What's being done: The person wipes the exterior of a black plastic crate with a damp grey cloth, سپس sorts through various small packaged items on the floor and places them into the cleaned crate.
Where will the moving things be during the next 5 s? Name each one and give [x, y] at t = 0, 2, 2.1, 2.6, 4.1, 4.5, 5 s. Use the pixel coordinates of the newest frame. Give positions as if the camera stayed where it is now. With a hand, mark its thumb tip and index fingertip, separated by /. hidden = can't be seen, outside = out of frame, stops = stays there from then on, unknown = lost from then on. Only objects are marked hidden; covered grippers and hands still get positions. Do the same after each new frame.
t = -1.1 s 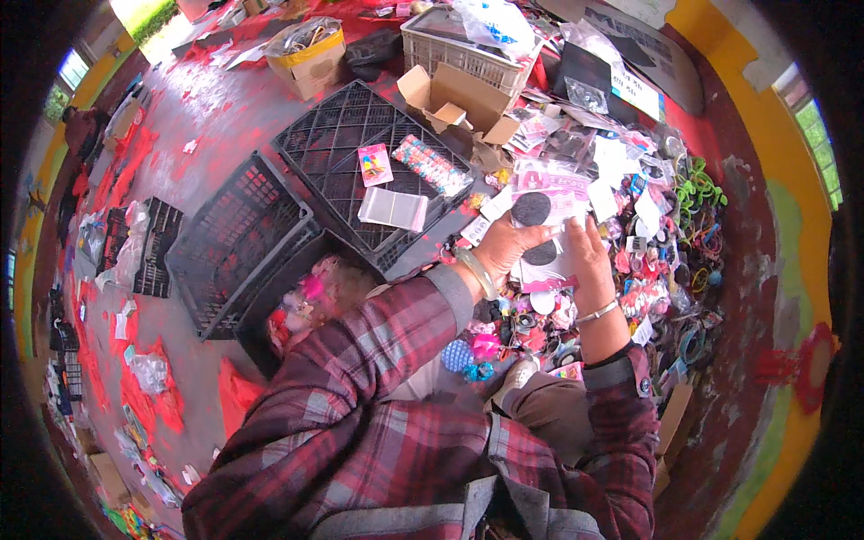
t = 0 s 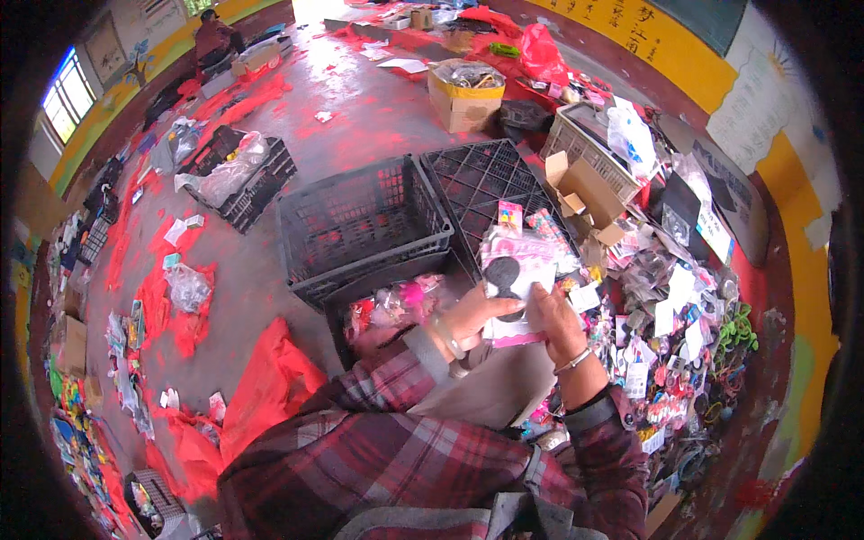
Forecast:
stack of pink hair accessory packets: [518, 283] [399, 225] [400, 235] [358, 202] [499, 259] [492, 261] [489, 254]
stack of clear plastic bags: [514, 261] [514, 261] [514, 261] [514, 261] [510, 266] [526, 264] [533, 264]
left hand: [520, 304]/[526, 281] [398, 232]/[394, 232] [395, 245]/[389, 242] [353, 211]/[356, 206] [498, 268]/[499, 259] [491, 268]/[492, 263] [488, 267]/[486, 258]
right hand: [541, 283]/[531, 281] [462, 287]/[452, 273] [460, 286]/[449, 275] [461, 290]/[453, 287] [523, 274]/[527, 262] [539, 261]/[549, 255] [502, 226]/[517, 227]

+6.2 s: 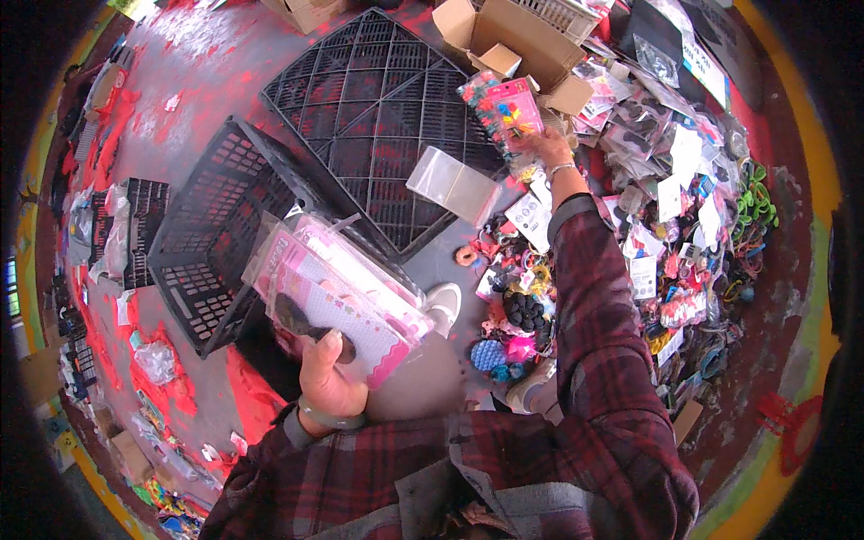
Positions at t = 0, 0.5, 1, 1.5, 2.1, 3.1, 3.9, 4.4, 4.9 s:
stack of pink hair accessory packets: [337, 297] [347, 298] [431, 359] [550, 380] [616, 393] [325, 337] [350, 356] [360, 280] outside
pink card of colourful hair ties: [513, 112] [486, 138] stops
houndstooth fabric bin of hair accessories: [270, 348] [270, 348] [270, 348] [316, 341] [336, 310] [315, 370] [315, 378] [282, 390] [308, 90]
left hand: [329, 338]/[340, 287] [344, 324]/[351, 287] [440, 395]/[431, 336] [298, 366]/[288, 354] [326, 401]/[317, 387] [329, 424]/[326, 415] [308, 447]/[303, 434] [218, 427]/[216, 402] [237, 196]/[248, 179]
right hand: [523, 135]/[525, 133] [484, 159]/[473, 144] [444, 396]/[440, 314] [559, 416]/[557, 373] [621, 417]/[613, 390] [333, 359]/[336, 315] [350, 370]/[355, 334] [395, 323]/[417, 221] outside

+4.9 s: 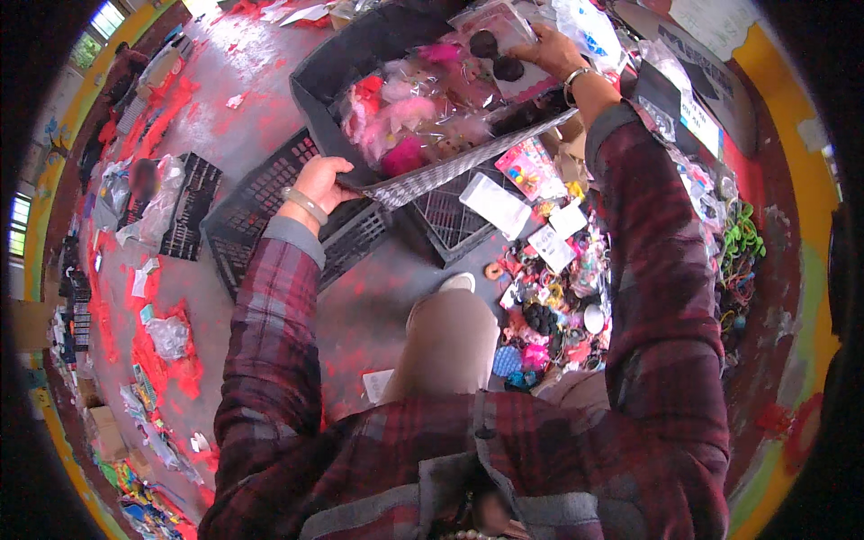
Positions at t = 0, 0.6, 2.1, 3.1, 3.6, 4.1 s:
stack of pink hair accessory packets: [502, 49] [479, 73] [587, 296] [411, 319] [343, 273] [370, 250]
houndstooth fabric bin of hair accessories: [429, 101] [432, 116] stops
black plastic crate: [277, 216] [277, 216] [325, 286] [466, 221] stops
left hand: [349, 163]/[356, 155] [375, 165]/[375, 162] [361, 341]/[354, 337] [405, 340]/[401, 311] [343, 276]/[344, 271] [365, 254]/[364, 251]
right hand: [507, 54]/[522, 35] [486, 74]/[497, 62] [596, 321]/[597, 299] [415, 324]/[421, 297] [488, 340]/[476, 322] [482, 345]/[464, 329]

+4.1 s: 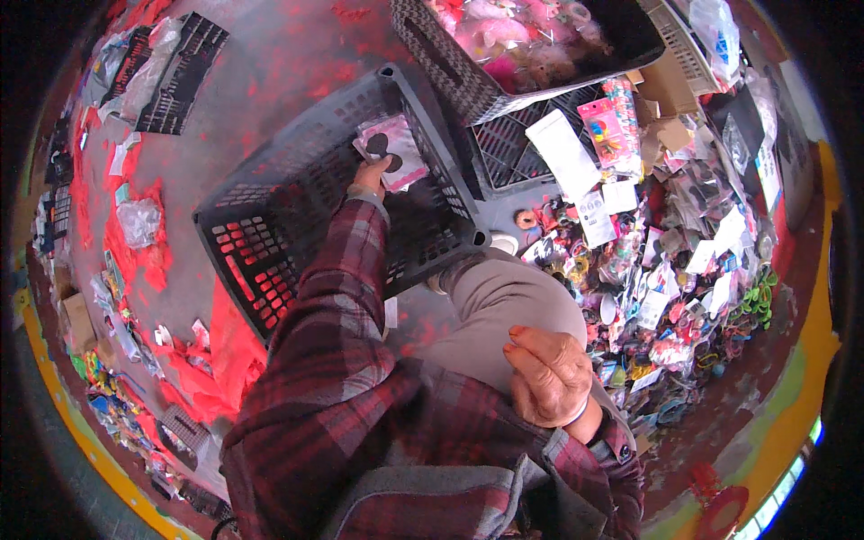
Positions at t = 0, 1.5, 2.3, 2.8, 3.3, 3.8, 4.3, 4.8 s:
white packet with glittery hair pads: [594, 219] [594, 219] [589, 208] [601, 215] [670, 204] [704, 212] [697, 230] [709, 234]
pink packet with black bow: [618, 197] [618, 197] [618, 197] [618, 197] [618, 197] [618, 197] [605, 177] [613, 179]
left hand: [383, 155]/[382, 151] [767, 284]/[766, 256] [704, 201]/[702, 195] [694, 201]/[693, 199] [688, 203]/[678, 195] [709, 200]/[705, 193] [702, 215]/[695, 206] [716, 220]/[711, 212]
right hand: [526, 367]/[517, 351] [652, 395]/[654, 387] [578, 228]/[597, 215] [595, 234]/[593, 233] [670, 230]/[662, 218] [625, 203]/[617, 196] [593, 182]/[592, 177] [612, 192]/[607, 186]

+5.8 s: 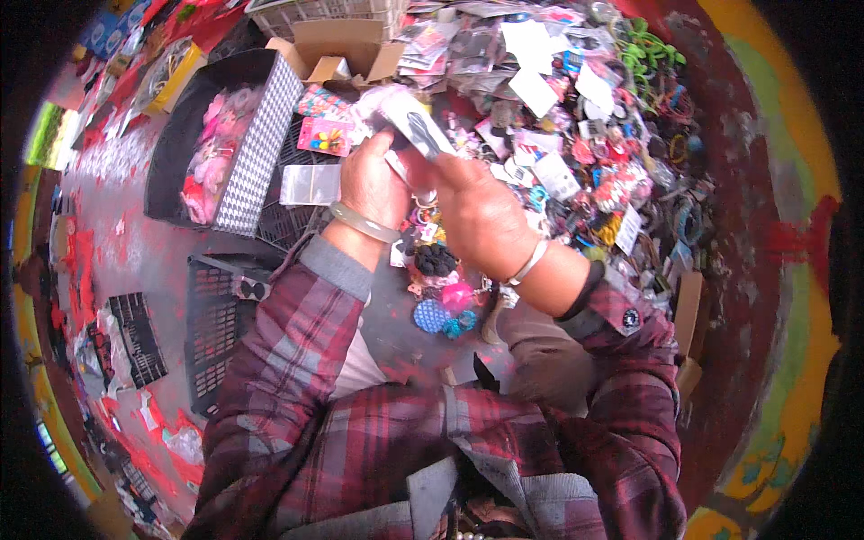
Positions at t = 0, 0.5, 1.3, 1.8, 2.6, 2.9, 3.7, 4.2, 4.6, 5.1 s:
white packet with glittery hair pads: [375, 115] [448, 174] hidden hidden hidden hidden hidden hidden hidden hidden
pink packet with black bow: [419, 128] [657, 474] [553, 323] [469, 292] [528, 332] [547, 360] [541, 362] [540, 355] [551, 368] [564, 384]
damp grey cloth: hidden hidden [543, 446] [539, 432] [547, 455] [547, 466] stops
left hand: [388, 130]/[403, 116] [490, 212]/[495, 180] [440, 192]/[452, 182] [386, 212]/[395, 202] [430, 212]/[441, 206] [444, 216]/[456, 209] [445, 212]/[456, 207] [444, 211]/[455, 204] [450, 216]/[462, 208] [458, 224]/[471, 217]
right hand: [449, 200]/[444, 183] [538, 275]/[556, 231] [575, 421]/[577, 414] [534, 437]/[538, 445] [546, 453]/[546, 448] [551, 466]/[553, 461] [552, 463]/[554, 458] [553, 461]/[557, 460] [568, 459]/[556, 462] [568, 458]/[559, 457]

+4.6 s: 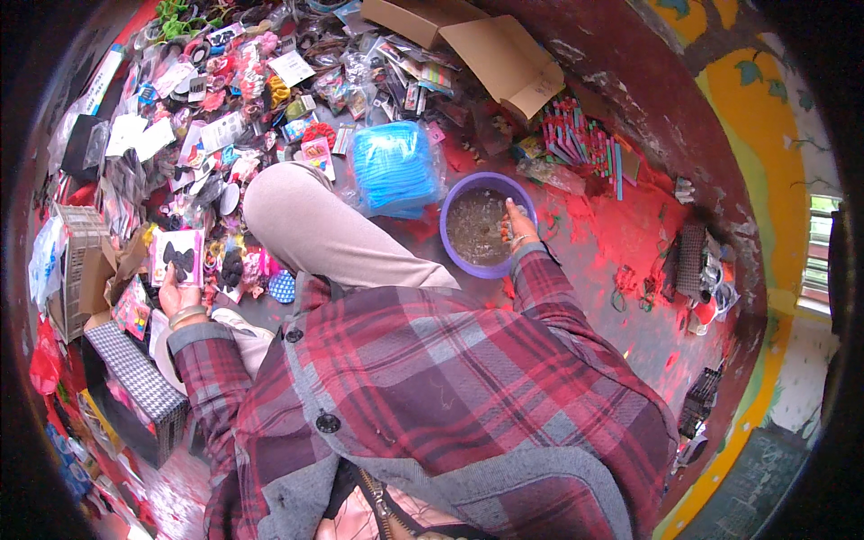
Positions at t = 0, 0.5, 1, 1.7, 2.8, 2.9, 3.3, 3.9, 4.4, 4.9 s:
pink packet with black bow: [177, 258] [181, 254] [188, 252] [181, 255] [177, 263] [177, 264] [165, 286] [178, 317] [178, 303] [134, 293]
damp grey cloth: [513, 221] [510, 227] [520, 229] [514, 219] [521, 202] [530, 192] [473, 214] [412, 240] [402, 222] [152, 148]
left hand: [169, 263]/[172, 250] [172, 260]/[174, 246] [174, 260]/[178, 248] [173, 260]/[175, 247] [171, 268]/[171, 255] [168, 271]/[168, 258] [157, 296]/[158, 281] [170, 327]/[169, 314] [168, 309]/[165, 299] [130, 304]/[122, 283]
right hand: [507, 202]/[506, 215] [507, 200]/[504, 209] [510, 218]/[510, 215] [511, 197]/[510, 207] [527, 191]/[521, 184] [530, 170]/[524, 170] [475, 137]/[469, 139] [417, 247]/[423, 248] [408, 196]/[406, 203] [168, 130]/[149, 130]

